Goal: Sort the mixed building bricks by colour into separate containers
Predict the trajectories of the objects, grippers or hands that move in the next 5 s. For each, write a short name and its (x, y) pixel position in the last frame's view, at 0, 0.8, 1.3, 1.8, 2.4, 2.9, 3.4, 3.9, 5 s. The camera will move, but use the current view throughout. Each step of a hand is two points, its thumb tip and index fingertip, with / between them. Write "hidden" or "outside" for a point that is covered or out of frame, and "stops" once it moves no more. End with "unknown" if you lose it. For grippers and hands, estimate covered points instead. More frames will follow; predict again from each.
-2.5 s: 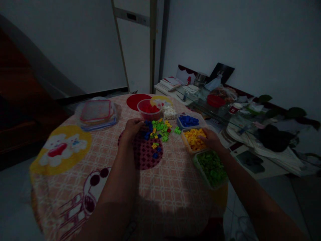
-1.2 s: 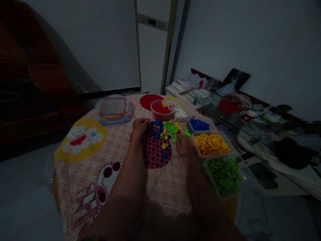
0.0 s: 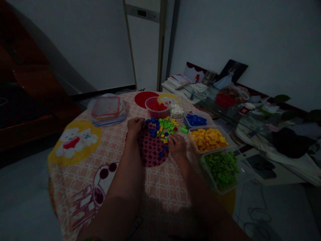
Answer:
yellow brick: (165, 141) (166, 141) (197, 135) hidden hidden hidden hidden hidden hidden
yellow brick: (176, 124) (176, 124) (176, 124) (176, 124) (176, 124) (174, 122) (171, 128) (181, 125) hidden
right hand: (170, 140)/(167, 138) (164, 143)/(165, 140) (196, 132)/(193, 131) (176, 139)/(172, 136) (197, 134)/(196, 127) (175, 125)/(172, 121) (171, 130)/(167, 126) (184, 127)/(180, 126) (167, 122)/(164, 121)

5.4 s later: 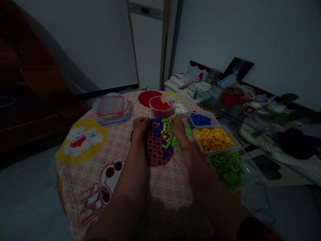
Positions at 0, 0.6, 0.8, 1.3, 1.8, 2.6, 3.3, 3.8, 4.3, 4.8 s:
yellow brick: (173, 116) (201, 133) (199, 134) hidden hidden hidden hidden hidden hidden hidden
left hand: (148, 121)/(150, 120) (148, 120)/(150, 119) (148, 120)/(150, 119) (148, 120)/(150, 120) (148, 121)/(150, 119) (148, 119)/(149, 118) (182, 136)/(184, 125) (180, 133)/(181, 124) (155, 117)/(155, 116) (150, 119)/(151, 117)
right hand: (172, 122)/(170, 123) (201, 137)/(200, 136) (197, 134)/(196, 132) (176, 133)/(172, 132) (175, 134)/(176, 133) (180, 129)/(182, 129) (183, 128)/(184, 130) (183, 128)/(184, 129) (211, 127)/(210, 126) (179, 135)/(174, 132)

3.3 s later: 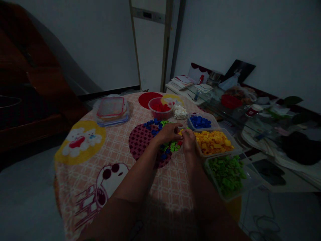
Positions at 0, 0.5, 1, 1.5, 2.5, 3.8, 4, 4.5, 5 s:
yellow brick: hidden hidden (164, 129) (164, 129) (164, 129) (164, 129) (163, 130) (170, 129) (197, 135)
left hand: (181, 138)/(183, 127) (179, 135)/(181, 126) (154, 118)/(155, 117) (149, 120)/(150, 119) stops
right hand: (183, 130)/(184, 132) (182, 130)/(183, 131) (211, 130)/(209, 129) (178, 137)/(173, 134) (183, 135)/(180, 132) (170, 133)/(168, 135) (164, 130)/(164, 131) (170, 131)/(168, 130) (199, 138)/(198, 133)

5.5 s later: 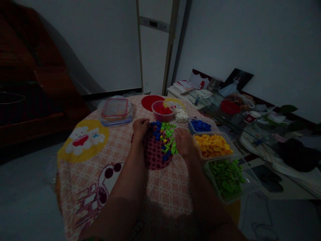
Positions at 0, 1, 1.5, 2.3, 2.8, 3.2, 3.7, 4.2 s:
yellow brick: (165, 141) (165, 141) (165, 141) (165, 141) (164, 139) (169, 137) (203, 134) hidden
right hand: (177, 135)/(173, 130) (161, 131)/(160, 132) (170, 132)/(169, 132) (175, 137)/(173, 136) (163, 142)/(162, 139) (170, 139)/(168, 137) (202, 135)/(200, 130) (192, 135)/(188, 131)

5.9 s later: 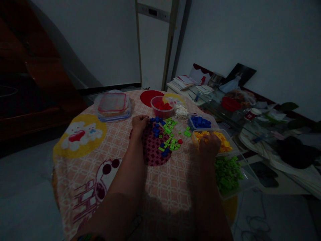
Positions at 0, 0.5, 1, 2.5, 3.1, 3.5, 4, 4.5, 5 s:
red brick: (180, 141) (180, 141) (179, 135) hidden hidden hidden hidden hidden hidden
blue brick: (167, 151) (167, 151) (167, 151) (167, 151) (170, 132) (172, 123) (179, 119) (185, 116) hidden
right hand: (202, 138)/(201, 138) (180, 142)/(177, 139) (178, 137)/(176, 134) (176, 141)/(177, 134) (169, 138)/(167, 131) (172, 125)/(169, 125) (170, 138)/(170, 135) (185, 116)/(183, 115) (199, 118)/(207, 118)

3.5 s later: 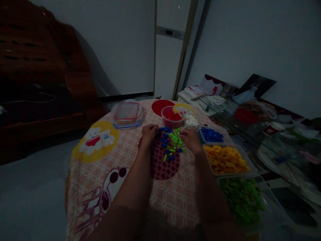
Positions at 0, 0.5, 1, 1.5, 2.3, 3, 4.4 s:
blue brick: (182, 133) (189, 130) (196, 127) hidden hidden hidden hidden
right hand: (181, 136)/(178, 135) (179, 148)/(178, 145) (195, 127)/(193, 126) (210, 130)/(219, 130) (209, 130)/(217, 126) (169, 137)/(166, 135) (201, 127)/(200, 122)

